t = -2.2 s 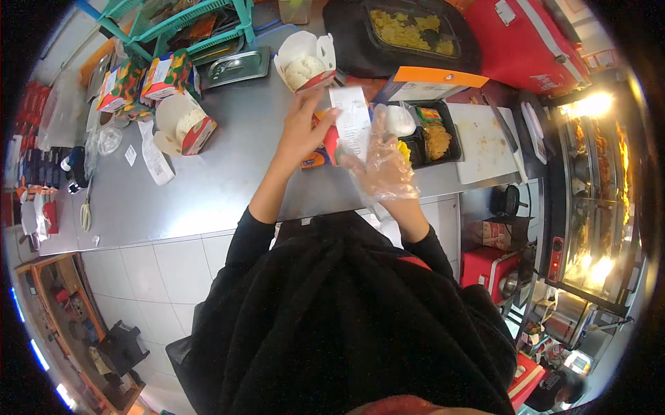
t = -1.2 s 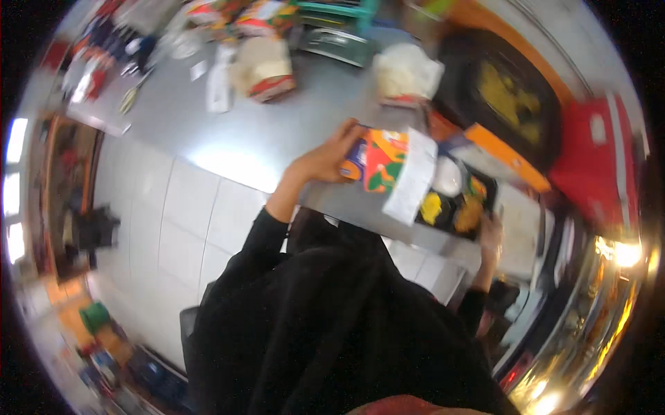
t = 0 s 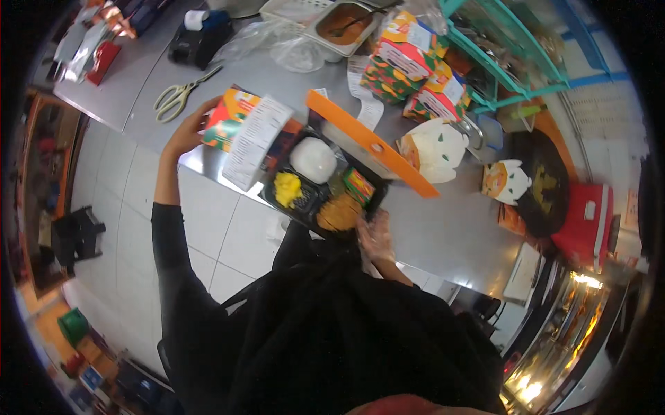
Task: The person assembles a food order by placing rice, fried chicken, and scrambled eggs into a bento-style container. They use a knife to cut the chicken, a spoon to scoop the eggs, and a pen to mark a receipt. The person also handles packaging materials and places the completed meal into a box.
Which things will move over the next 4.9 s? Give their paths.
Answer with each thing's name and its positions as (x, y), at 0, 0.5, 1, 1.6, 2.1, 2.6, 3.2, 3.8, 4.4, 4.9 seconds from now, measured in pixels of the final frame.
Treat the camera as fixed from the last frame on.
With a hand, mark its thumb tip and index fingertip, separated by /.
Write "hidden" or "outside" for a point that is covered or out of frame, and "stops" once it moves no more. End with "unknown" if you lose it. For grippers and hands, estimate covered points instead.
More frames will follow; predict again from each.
colorful takeaway box with attached receipt: (241, 127) (218, 84) stops
black bento meal tray with orange lid: (327, 182) (302, 142) stops
open paper box of rice: (431, 150) (431, 150) (449, 195) (459, 209) (498, 213) stops
open paper box of rice: (505, 181) (505, 181) (505, 181) (484, 240) (502, 252) stops
white printed order receipt: (194, 20) (194, 20) (194, 20) (194, 20) (194, 20) (203, 19) (204, 2) outside outside (550, 215)
left hand: (220, 136)/(221, 100) (210, 150)/(195, 147) (418, 213)/(432, 162) (432, 230)/(442, 187) (460, 236)/(469, 208) (192, 30)/(205, 8) outside outside (201, 39)/(190, 26) (496, 228)/(505, 213)
right hand: (359, 225)/(371, 212) (452, 161)/(462, 161) (471, 200)/(479, 188) (473, 268)/(473, 263) (500, 269)/(506, 268) (522, 208)/(539, 203) (442, 52)/(451, 23) outside outside (580, 221)/(561, 187)

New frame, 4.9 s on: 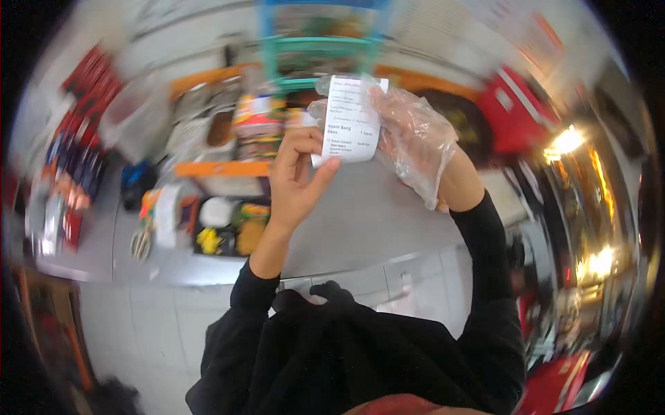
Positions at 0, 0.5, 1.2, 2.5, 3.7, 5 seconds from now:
white printed order receipt: (350, 119) (560, 265) (560, 250) (552, 227) (599, 217) (627, 217)
left hand: (340, 165)/(328, 151) (530, 285)/(532, 279) (550, 243)/(551, 241) (554, 237)/(554, 220) (604, 208)/(608, 199) (633, 213)/(633, 209)
right hand: (371, 96)/(353, 100) (578, 257)/(565, 247) (574, 258)/(565, 256) (546, 302)/(537, 304) (586, 232)/(588, 229) (598, 255)/(601, 256)

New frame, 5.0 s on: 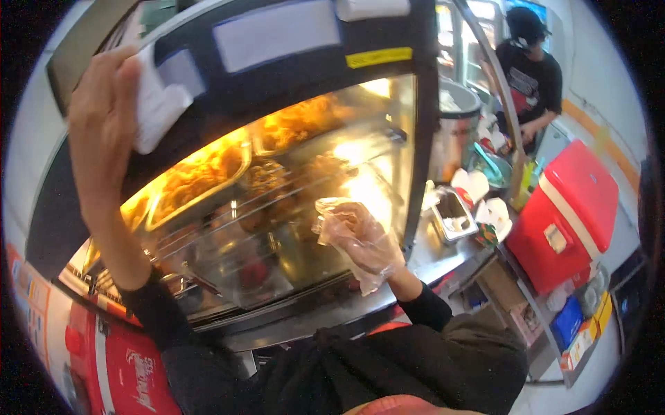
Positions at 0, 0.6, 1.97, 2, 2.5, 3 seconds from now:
white printed order receipt: (158, 102) (110, 90) hidden hidden hidden hidden
food warmer sliding glass door: (192, 244) (192, 244) (178, 287) (186, 283) (241, 242) (212, 280)
left hand: (132, 59)/(132, 54) (259, 32)/outside (278, 232)/(247, 211) (285, 238)/(253, 220) (356, 207)/(348, 181) (280, 313)/(269, 297)
right hand: (332, 230)/(332, 209) (378, 227)/(378, 213) (406, 238)/(406, 229) (402, 237)/(403, 227) (398, 225)/(409, 214) (322, 246)/(329, 218)

